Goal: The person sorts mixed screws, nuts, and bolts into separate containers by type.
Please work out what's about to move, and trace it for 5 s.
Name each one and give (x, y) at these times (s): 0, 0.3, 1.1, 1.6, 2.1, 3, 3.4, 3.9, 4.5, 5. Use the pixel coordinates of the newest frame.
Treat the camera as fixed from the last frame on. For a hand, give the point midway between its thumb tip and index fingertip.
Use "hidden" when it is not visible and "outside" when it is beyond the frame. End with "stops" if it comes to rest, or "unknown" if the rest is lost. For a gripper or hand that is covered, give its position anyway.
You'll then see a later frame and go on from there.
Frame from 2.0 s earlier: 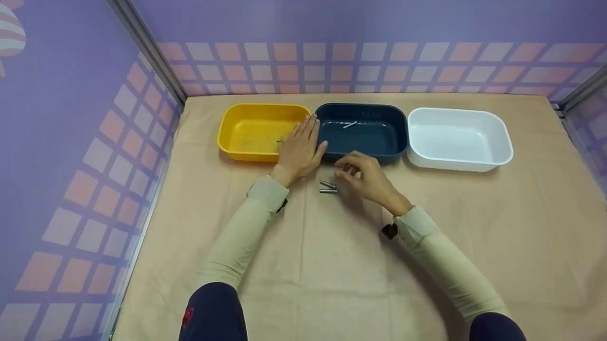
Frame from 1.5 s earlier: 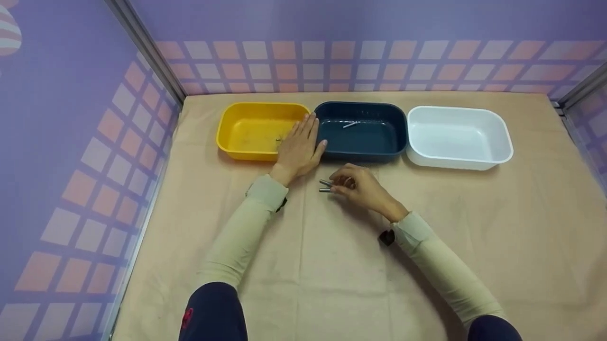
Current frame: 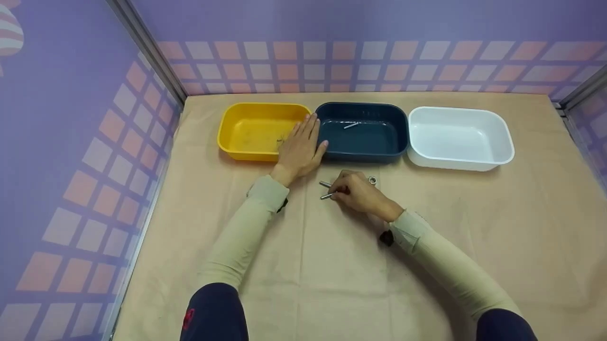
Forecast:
silver bolt: (327, 196) (327, 196) (335, 170) (341, 151) (344, 128) (351, 118) (349, 127) stops
right hand: (327, 191) (327, 190) (335, 165) (342, 146) (346, 125) (353, 115) (354, 113) (353, 116) (348, 129) (342, 143)

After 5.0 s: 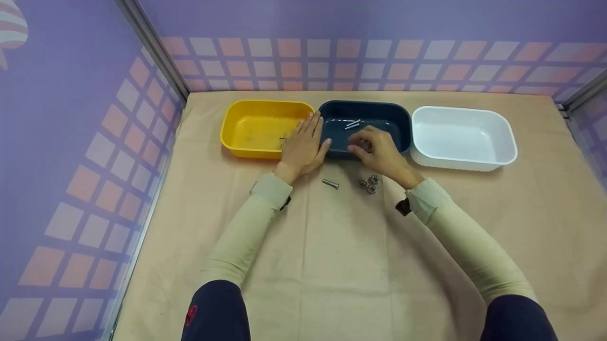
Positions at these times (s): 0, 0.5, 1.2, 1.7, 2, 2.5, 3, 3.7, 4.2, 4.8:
silver bolt: (330, 183) (330, 183) (330, 183) (330, 183) (330, 183) (330, 183) (330, 182) (334, 170) (339, 154) (347, 135)
right hand: (345, 141) (342, 153) (331, 176) (329, 184) (328, 185) (328, 183) (330, 179) (337, 166) (341, 150) (349, 132)

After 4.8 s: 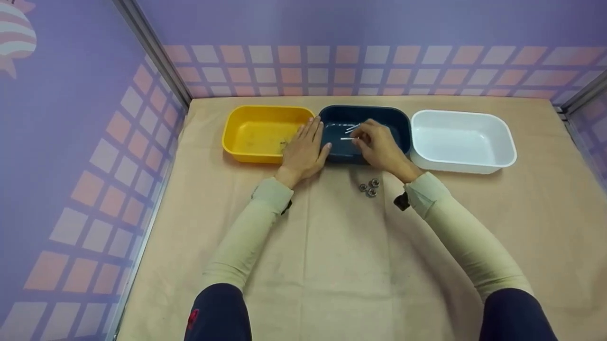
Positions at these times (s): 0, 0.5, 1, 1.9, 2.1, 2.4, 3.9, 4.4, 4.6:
right hand: (349, 136) (353, 126) (353, 123) (374, 128) (389, 129) (410, 132) (490, 141) (494, 138) (495, 138)

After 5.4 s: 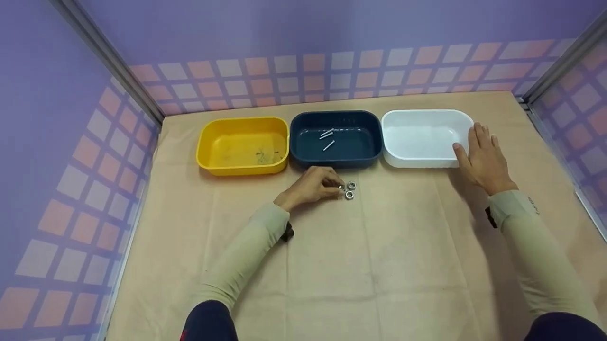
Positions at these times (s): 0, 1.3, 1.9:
silver hex nut: (341, 189) (390, 156) (412, 132)
left hand: (341, 187) (390, 156) (412, 133)

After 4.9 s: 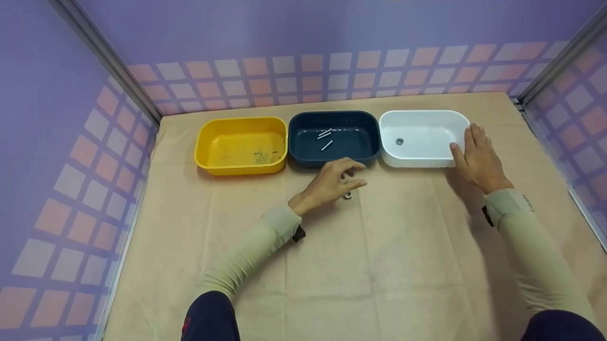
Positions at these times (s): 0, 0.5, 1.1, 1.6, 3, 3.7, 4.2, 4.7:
silver hex nut: (347, 195) (347, 195) (348, 196) (350, 197) (358, 181) (378, 164) (393, 150) (405, 139)
left hand: (362, 172) (348, 189) (346, 193) (348, 194) (357, 180) (377, 163) (391, 150) (403, 140)

